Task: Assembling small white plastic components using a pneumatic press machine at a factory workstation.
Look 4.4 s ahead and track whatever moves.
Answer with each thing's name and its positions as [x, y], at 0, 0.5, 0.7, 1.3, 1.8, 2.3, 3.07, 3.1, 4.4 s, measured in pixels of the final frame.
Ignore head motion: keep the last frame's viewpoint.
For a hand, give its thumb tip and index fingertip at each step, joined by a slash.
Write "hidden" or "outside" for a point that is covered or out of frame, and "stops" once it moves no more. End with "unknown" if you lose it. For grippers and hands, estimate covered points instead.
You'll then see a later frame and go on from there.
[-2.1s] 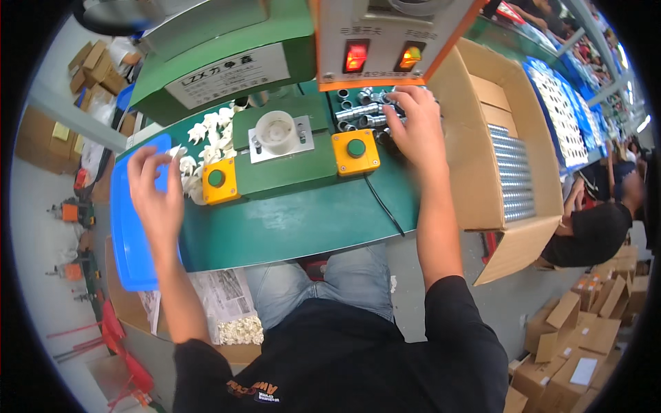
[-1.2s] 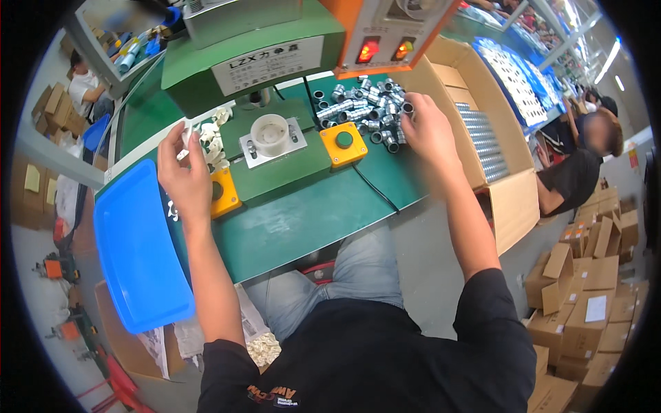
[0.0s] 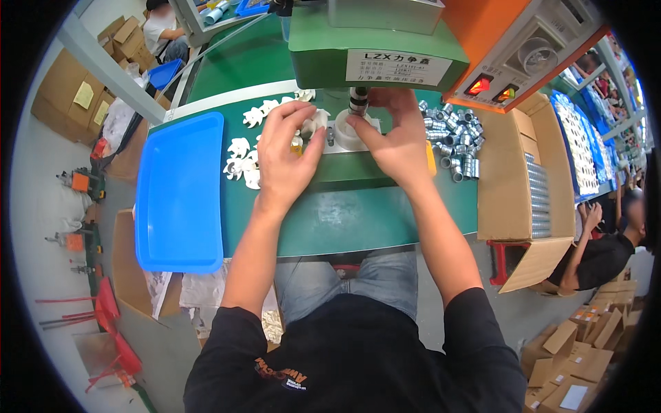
white plastic impeller: [315, 123] [343, 128] [351, 129] hidden hidden [353, 128] stops
silver metal sleeve: hidden hidden [393, 109] [362, 210] [364, 212] [367, 215] stops
left hand: [320, 132]/[315, 110] [339, 144]/[338, 129] [347, 145]/[345, 126] [352, 144]/[356, 121] [355, 150]/[358, 124] [339, 146]/[348, 127] [293, 190]/[284, 165] [292, 196]/[283, 169] [297, 131]/[289, 106]
right hand: [349, 121]/[371, 89] [352, 113]/[373, 87] [384, 121]/[400, 101] [368, 225]/[365, 214] [369, 225]/[365, 213] [372, 230]/[372, 214] [416, 183]/[428, 159] [415, 182]/[428, 157] [412, 178]/[421, 155]

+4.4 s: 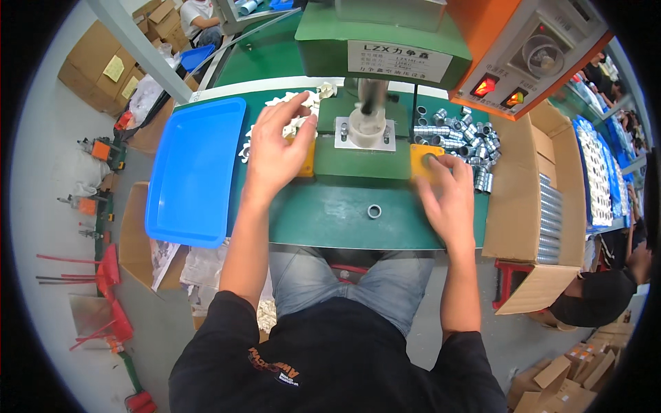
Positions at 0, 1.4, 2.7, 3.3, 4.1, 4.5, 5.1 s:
white plastic impeller: [367, 123] [184, 129] stops
white plastic impeller: hidden [271, 134] [261, 127] [368, 122] stops
silver metal sleeve: [368, 109] [181, 129] stops
silver metal sleeve: [374, 212] [374, 212] [376, 213] [400, 195] [370, 92] [368, 97] [368, 97]
left hand: [312, 122]/[308, 97] [186, 133]/[175, 128] [249, 138]/[251, 125] [362, 129]/[354, 111] [339, 128]/[335, 111] [311, 145]/[308, 132] [305, 177]/[302, 160]
right hand: [422, 182]/[434, 160] [424, 188]/[444, 155] [381, 221]/[384, 207] [400, 207]/[411, 188] [368, 108]/[386, 88] [377, 117]/[397, 96] [392, 124]/[406, 106]

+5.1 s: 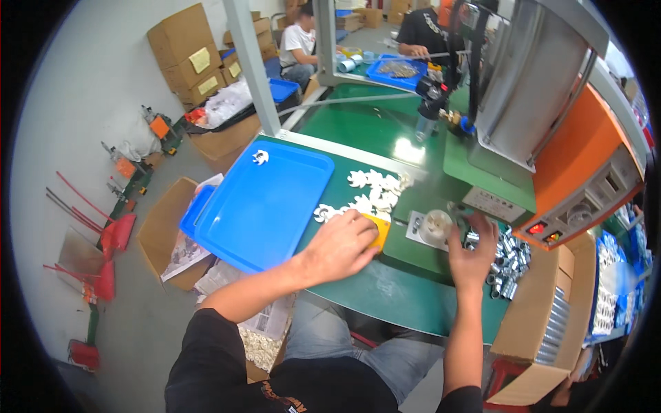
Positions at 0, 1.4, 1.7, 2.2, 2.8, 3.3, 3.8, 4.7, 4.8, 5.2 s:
white plastic impeller: [437, 223] [437, 223] [437, 223] [437, 223] [421, 200] [287, 185] [273, 160] [278, 164] stops
white plastic impeller: hidden hidden hidden hidden hidden hidden hidden [332, 208] [347, 203] [436, 222]
silver metal sleeve: [457, 211] [457, 211] [457, 211] [457, 211] [423, 205] [287, 185] [271, 160] [282, 167] [282, 167] hidden
silver metal sleeve: hidden [410, 299] [410, 299] [410, 298] [458, 213] [461, 199] [455, 202] [460, 206] stops
left hand: [372, 251]/[375, 236] [366, 256]/[380, 237] [372, 236]/[380, 226] [421, 234]/[420, 206] [427, 214]/[424, 188] [291, 189]/[284, 176] [281, 164]/[270, 150] [334, 213]/[342, 201] [340, 202]/[350, 192] [430, 229]/[441, 220]
right hand: [455, 228]/[471, 217] [464, 281]/[477, 267] [429, 305]/[451, 282] [406, 305]/[416, 293] [451, 218]/[463, 212] [453, 207]/[462, 200] [451, 213]/[459, 207] [472, 248]/[487, 231] [482, 259]/[494, 245] [476, 279]/[490, 265]

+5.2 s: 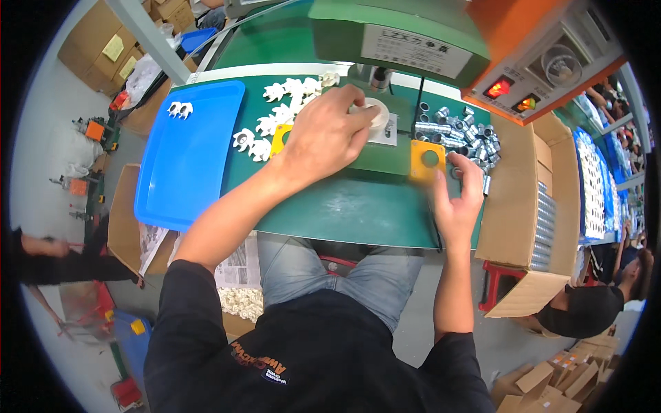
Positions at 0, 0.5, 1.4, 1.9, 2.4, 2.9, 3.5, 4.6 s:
left hand: [363, 124]/[375, 111] [363, 129]/[375, 115] [352, 116]/[354, 106] [360, 106]/[352, 101] [321, 122]/[313, 115] [306, 164]/[297, 130] [303, 164]/[298, 140] [333, 131]/[327, 107]
right hand: [438, 174]/[452, 156] [432, 177]/[446, 160] [410, 180]/[428, 163] [415, 177]/[434, 158] [423, 182]/[441, 163] [417, 175]/[431, 160] [418, 178]/[434, 160] [411, 183]/[435, 156]

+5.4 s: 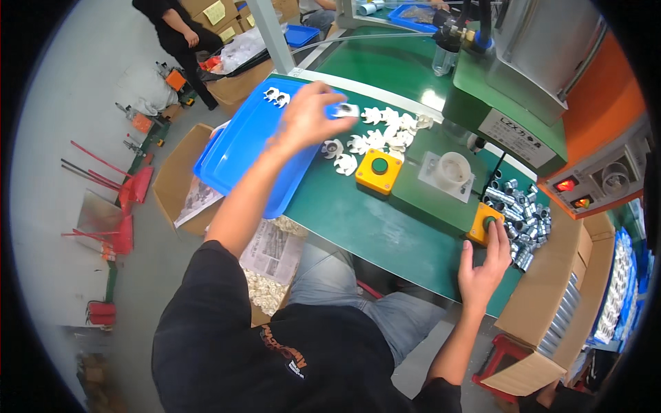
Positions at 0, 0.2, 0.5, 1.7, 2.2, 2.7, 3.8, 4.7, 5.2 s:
white plastic impeller: [346, 110] [304, 118] [295, 106] [300, 98] stops
white plastic impeller with metal insert: [332, 149] [332, 149] [332, 149] [340, 146] [383, 175] [409, 178] [467, 163] stops
silver metal sleeve: [342, 109] [302, 117] [294, 105] [300, 97] stops
left hand: [351, 122]/[341, 100] [310, 123]/[300, 108] [300, 114]/[288, 96] [330, 153]/[335, 140] [360, 184]/[373, 166] [393, 187]/[400, 166] [410, 174]/[407, 156] [382, 195]/[383, 168] [382, 196]/[382, 171]

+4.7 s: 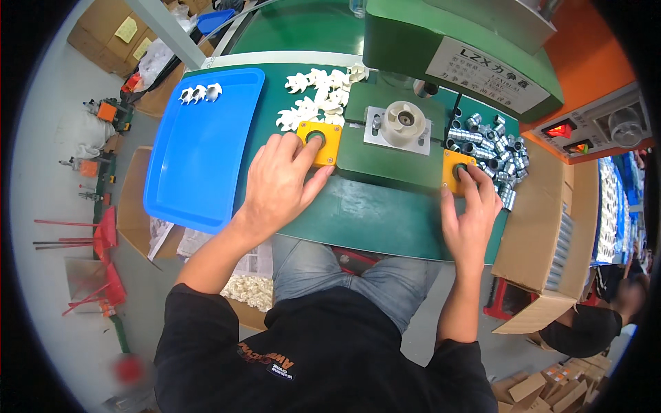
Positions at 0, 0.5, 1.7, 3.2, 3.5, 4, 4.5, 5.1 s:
white plastic impeller with metal insert: [405, 119] [405, 119] [405, 119] [340, 122] [302, 119] [415, 89] [419, 92] [271, 89]
left hand: [326, 171]/[317, 141] [326, 172]/[317, 145] [361, 153]/[342, 111] [352, 143]/[338, 102] [314, 137]/[301, 101] [430, 119]/[413, 88] [437, 112]/[421, 85] [284, 104]/[269, 77]

